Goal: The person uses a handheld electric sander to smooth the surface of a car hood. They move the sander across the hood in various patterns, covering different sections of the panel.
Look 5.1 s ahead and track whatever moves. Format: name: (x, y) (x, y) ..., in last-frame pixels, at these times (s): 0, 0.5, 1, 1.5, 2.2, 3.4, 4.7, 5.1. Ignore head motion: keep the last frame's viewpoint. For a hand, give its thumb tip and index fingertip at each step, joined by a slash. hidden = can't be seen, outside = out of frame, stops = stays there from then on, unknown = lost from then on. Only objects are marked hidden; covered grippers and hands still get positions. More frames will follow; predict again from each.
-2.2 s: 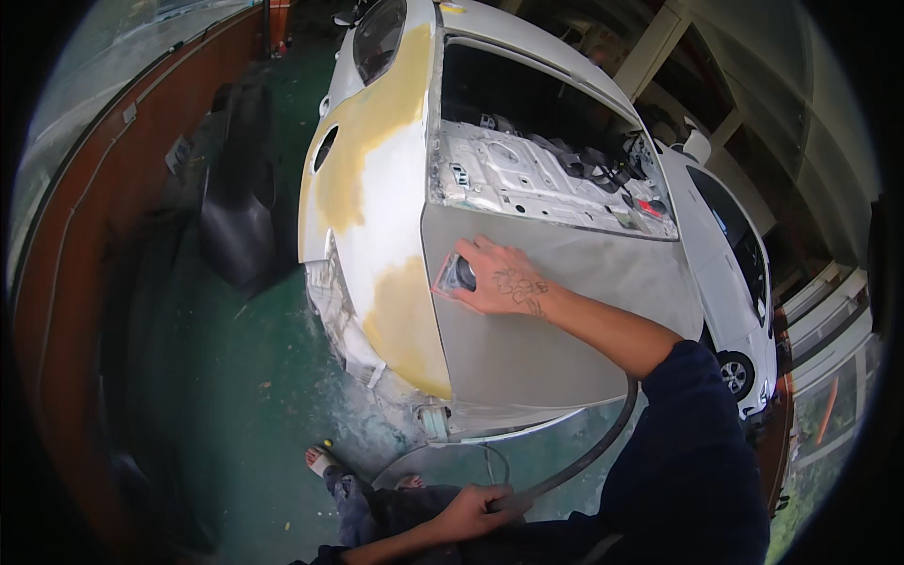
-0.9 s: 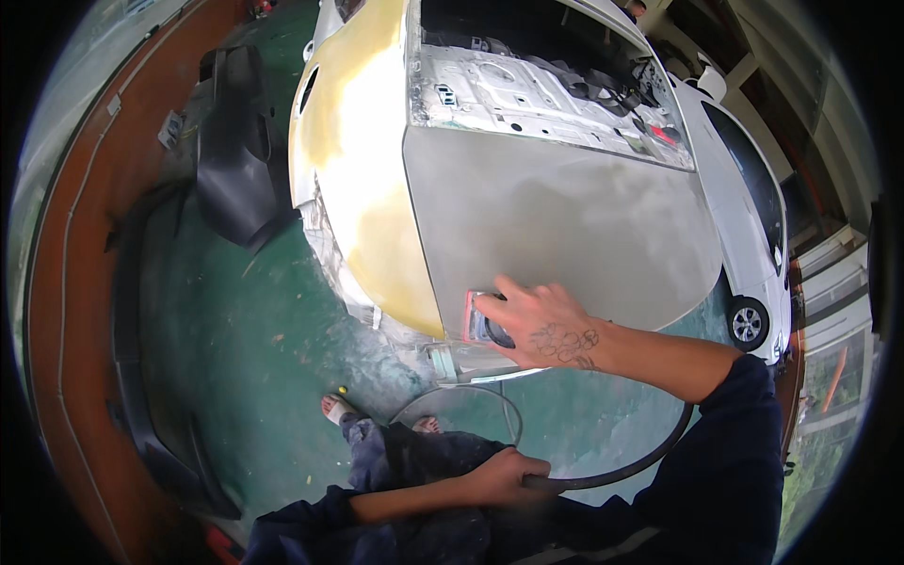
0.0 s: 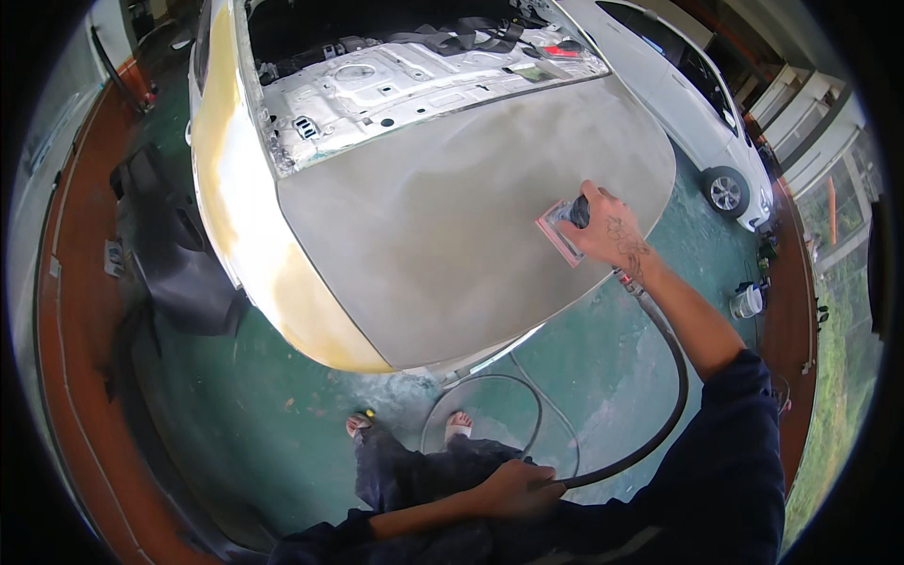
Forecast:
handheld sander with pink pad: (565, 227) (462, 309) (460, 310) (622, 260) (636, 229) (595, 251) (568, 174) (503, 200)
black air hose: (670, 424) (543, 562) (525, 561) (606, 479) (635, 417) (672, 437) (646, 372) (628, 412)
left hand: (557, 493)/(536, 497) (457, 544)/(456, 539) (440, 534)/(447, 529) (463, 517)/(462, 514) (520, 475)/(504, 489) (551, 476)/(559, 472) (545, 437)/(513, 465) (550, 459)/(518, 478)
right hand: (561, 231)/(580, 207) (455, 331)/(489, 301) (465, 329)/(501, 300) (616, 254)/(643, 246) (630, 218)/(653, 215) (598, 260)/(621, 238) (560, 168)/(586, 159) (508, 199)/(535, 176)

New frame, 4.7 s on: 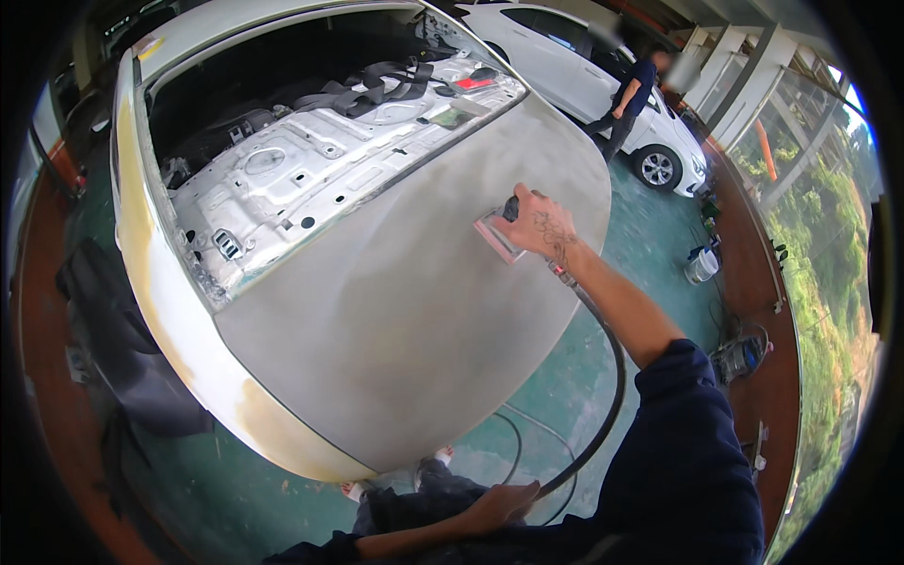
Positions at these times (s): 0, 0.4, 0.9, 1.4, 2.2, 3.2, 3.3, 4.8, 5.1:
handheld sander with pink pad: (501, 229) (441, 278) (437, 314) (419, 266) (450, 322) (454, 269) (448, 277) (424, 378) (410, 314)
black air hose: (617, 403) (609, 442) (617, 476) (595, 457) (616, 471) (590, 462) (592, 463) (604, 521) (590, 481)
left hand: (536, 485)/(514, 513) (547, 502)/(522, 522) (547, 506)/(515, 535) (526, 509)/(502, 540) (519, 537)/outside (502, 529)/(473, 564) (502, 530)/(473, 564) outside (510, 555)/outside
right hand: (493, 226)/(518, 207) (446, 276)/(468, 244) (445, 328)/(464, 292) (420, 274)/(443, 243) (463, 339)/(477, 298) (451, 278)/(474, 243) (451, 284)/(473, 248) (436, 407)/(449, 361) (417, 329)/(433, 287)

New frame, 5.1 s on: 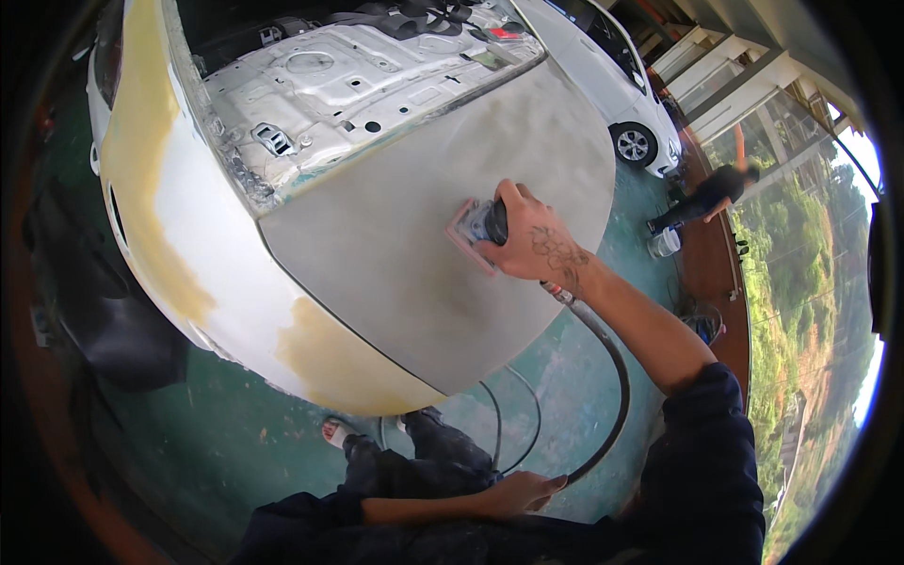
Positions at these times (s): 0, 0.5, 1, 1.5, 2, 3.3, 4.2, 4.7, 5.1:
handheld sander with pink pad: (479, 230) (513, 246) (523, 251) (518, 247) (478, 325) (433, 270) (432, 287) (404, 270) (487, 275)
black air hose: (624, 397) (627, 416) (623, 430) (614, 436) (595, 496) (615, 428) (617, 311) (614, 304) (652, 320)
left hand: (561, 473)/(529, 508) (566, 495)/(537, 516) (550, 519)/(541, 519) (550, 515)/(534, 524) (551, 531)/(534, 532) (584, 485)/(579, 486) (604, 370)/(591, 382) (606, 368)/(593, 379) (619, 383)/(600, 392)
right hand: (485, 246)/(505, 206) (516, 251)/(539, 225) (517, 256)/(547, 232) (519, 250)/(548, 228) (475, 352)/(504, 314) (437, 293)/(450, 247) (447, 297)/(432, 260) (425, 287)/(410, 243) (499, 292)/(485, 255)

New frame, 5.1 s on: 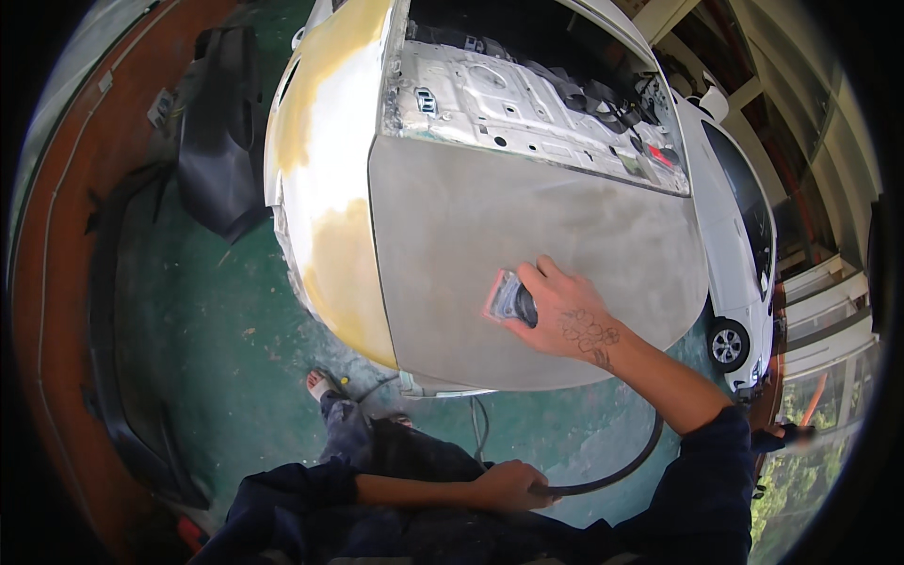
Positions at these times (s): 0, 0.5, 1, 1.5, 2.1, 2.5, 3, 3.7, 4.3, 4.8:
handheld sander with pink pad: (510, 299) (449, 224) (455, 287) (408, 187) (392, 230) (400, 284) (403, 159) (427, 142) (477, 142) (464, 130)
black air hose: (633, 466) (598, 449) (618, 474) (583, 435) (595, 433) (599, 449) (567, 403) (559, 400) (551, 405) (506, 414)
left hand: (557, 503)/(534, 503) (550, 496)/(534, 500) (534, 508)/(515, 504) (533, 491)/(512, 498) (533, 489)/(505, 494) (529, 497)/(504, 499) (521, 469)/(498, 475) (513, 471)/(489, 479) (499, 468)/(469, 474) (483, 470)/(457, 472)
right hand: (510, 322)/(520, 282) (449, 247)/(467, 210) (459, 315)/(473, 274) (409, 199)/(433, 168) (410, 252)/(410, 210) (412, 309)/(409, 262) (413, 179)/(428, 138) (430, 159)/(457, 129) (464, 150)/(503, 133) (456, 143)/(490, 124)

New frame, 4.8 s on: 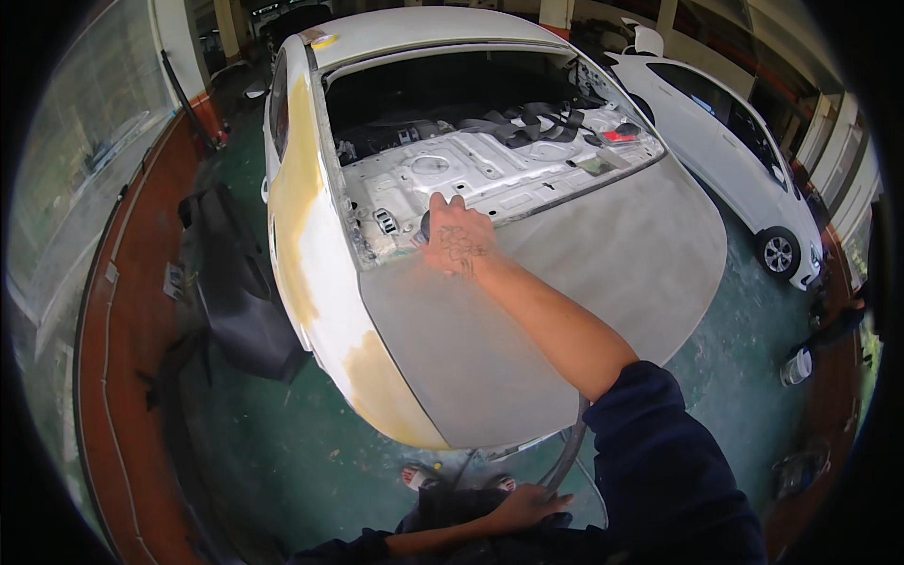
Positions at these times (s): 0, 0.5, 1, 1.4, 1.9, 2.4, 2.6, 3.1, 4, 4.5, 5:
handheld sander with pink pad: (425, 232) (497, 241) (511, 250) (509, 261) (488, 254) (534, 256) (508, 240) (470, 247) (462, 282) (604, 260) (544, 250)
black air hose: (572, 446) (601, 440) (613, 445) (621, 460) (596, 474) (636, 441) (613, 444) (609, 439) (629, 448) (663, 407) (669, 429)
left hand: (567, 501)/(546, 511) (543, 517)/(550, 500) (563, 512)/(567, 499) (590, 523)/(566, 527) (594, 513)/(571, 523) (602, 510)/(581, 517) (600, 500)/(579, 514) (597, 502)/(569, 514) (608, 512)/(580, 522) (612, 519)/(604, 513) (649, 502)/(635, 510)
right hand: (424, 246)/(444, 214) (490, 248)/(515, 219) (504, 259)/(527, 227) (507, 269)/(531, 234) (483, 267)/(509, 239) (525, 264)/(551, 232) (496, 246)/(527, 216) (460, 253)/(490, 222) (459, 297)/(478, 255) (596, 258)/(616, 235) (542, 256)/(553, 221)

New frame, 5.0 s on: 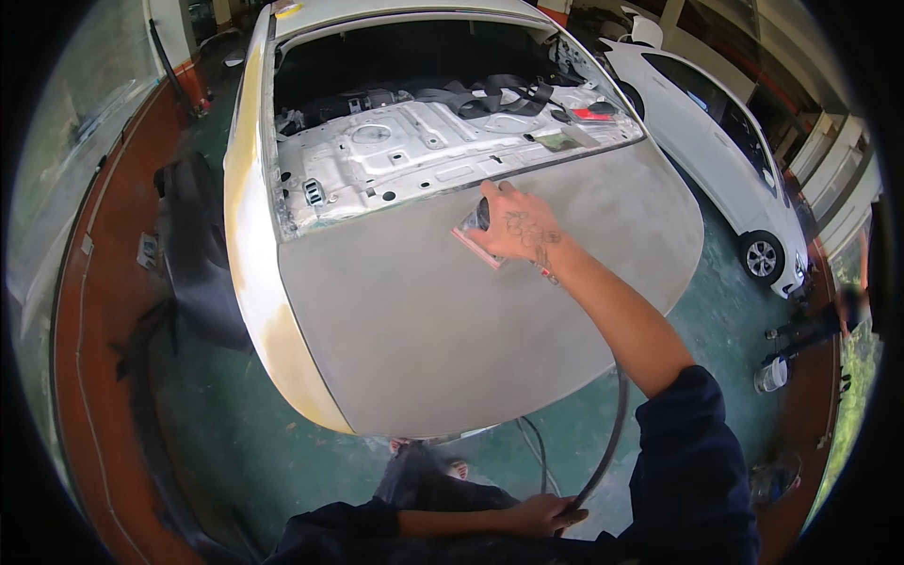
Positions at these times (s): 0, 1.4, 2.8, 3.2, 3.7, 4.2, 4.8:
handheld sander with pink pad: (477, 229) (472, 283) (474, 291) (499, 318) (533, 281) (500, 278) (607, 280)
black air hose: (614, 438) (680, 342) (686, 370) (699, 379) (705, 381) (689, 394) (726, 391)
left hand: (584, 516)/(571, 520) (679, 399)/(671, 424) (679, 423)/(665, 451) (685, 428)/(665, 456) (687, 434)/(667, 462) (678, 434)/(661, 465) (685, 444)/(663, 470)
right hand: (473, 235)/(491, 198) (478, 304)/(469, 262) (477, 302)/(471, 262) (507, 336)/(501, 295) (532, 289)/(535, 251) (501, 286)/(503, 249) (606, 289)/(608, 252)

